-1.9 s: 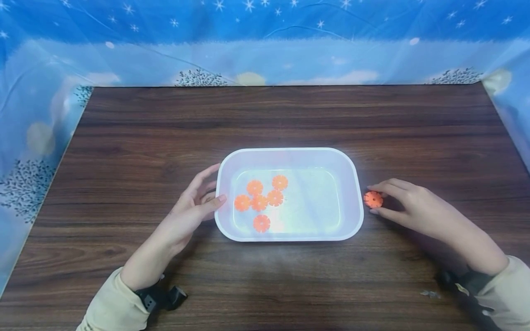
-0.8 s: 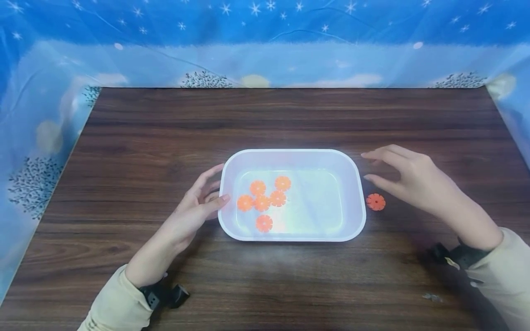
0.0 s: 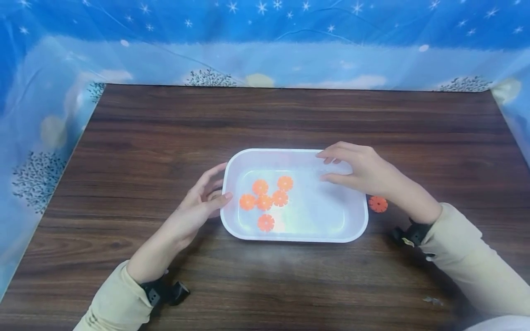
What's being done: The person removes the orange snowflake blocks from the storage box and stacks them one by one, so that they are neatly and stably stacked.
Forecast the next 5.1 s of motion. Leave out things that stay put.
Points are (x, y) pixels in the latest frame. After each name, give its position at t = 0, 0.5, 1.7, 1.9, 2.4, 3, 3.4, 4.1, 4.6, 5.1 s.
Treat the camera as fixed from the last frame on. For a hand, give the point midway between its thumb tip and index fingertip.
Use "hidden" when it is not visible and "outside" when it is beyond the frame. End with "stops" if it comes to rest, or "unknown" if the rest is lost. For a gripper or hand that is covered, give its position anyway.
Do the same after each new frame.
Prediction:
orange snowflake block: (285, 184) (285, 184) (288, 186) (289, 186) (292, 187) (290, 190) (304, 186) (352, 179) (378, 186) (383, 201)
right hand: (314, 170) (291, 178) (280, 190) (281, 189) (284, 189) (282, 192) (296, 191) (339, 182) (365, 191) (372, 202)

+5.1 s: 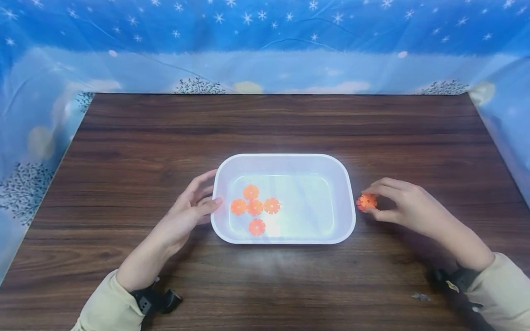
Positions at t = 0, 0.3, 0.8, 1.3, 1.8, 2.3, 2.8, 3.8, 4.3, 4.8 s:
right hand: (359, 202) (358, 203) (356, 204) (355, 204) (355, 204) (345, 188) (310, 182) (266, 205) (263, 210) (263, 210)

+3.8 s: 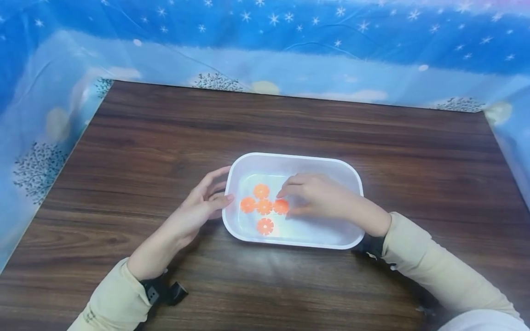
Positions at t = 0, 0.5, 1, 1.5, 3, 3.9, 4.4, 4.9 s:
orange snowflake block: (281, 207) (281, 207) (282, 209) (283, 209) (289, 199) (340, 196) (375, 201) (384, 205)
right hand: (277, 205) (274, 210) (273, 210) (275, 211) (282, 201) (330, 198) (362, 203) (371, 208)

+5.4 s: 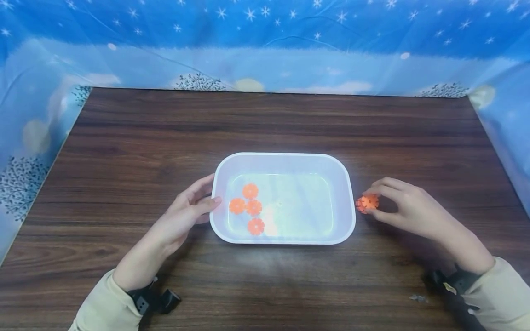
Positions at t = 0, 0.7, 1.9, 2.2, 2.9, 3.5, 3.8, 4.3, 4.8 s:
right hand: (357, 204) (356, 206) (355, 204) (350, 195) (302, 202) (262, 217) (255, 221) stops

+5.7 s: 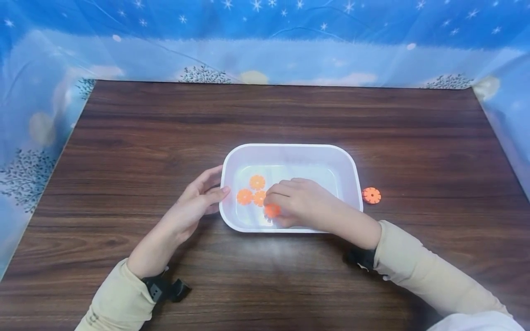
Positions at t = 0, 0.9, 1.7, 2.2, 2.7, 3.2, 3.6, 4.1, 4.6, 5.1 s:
orange snowflake block: (272, 211) (319, 197) (367, 183) (377, 190) (375, 193) stops
right hand: (265, 208) (313, 196) (354, 185) (364, 189) (364, 194) (363, 196) (362, 196) (362, 197) (364, 195) (351, 186)

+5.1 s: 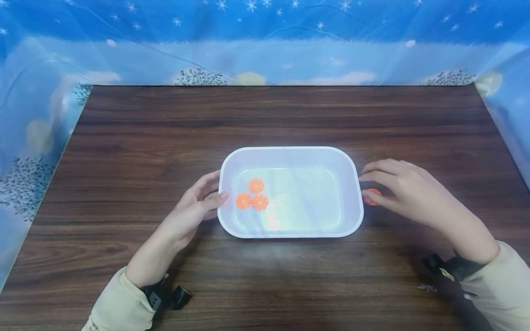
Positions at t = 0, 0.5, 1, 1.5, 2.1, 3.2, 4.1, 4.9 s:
orange snowflake block: (260, 202) (260, 202) (260, 202) (261, 202) (263, 206) (266, 206) (267, 205) (301, 190)
right hand: (350, 188) (315, 186) (272, 194) (256, 203) (255, 207) (258, 206) (260, 205) (292, 193)

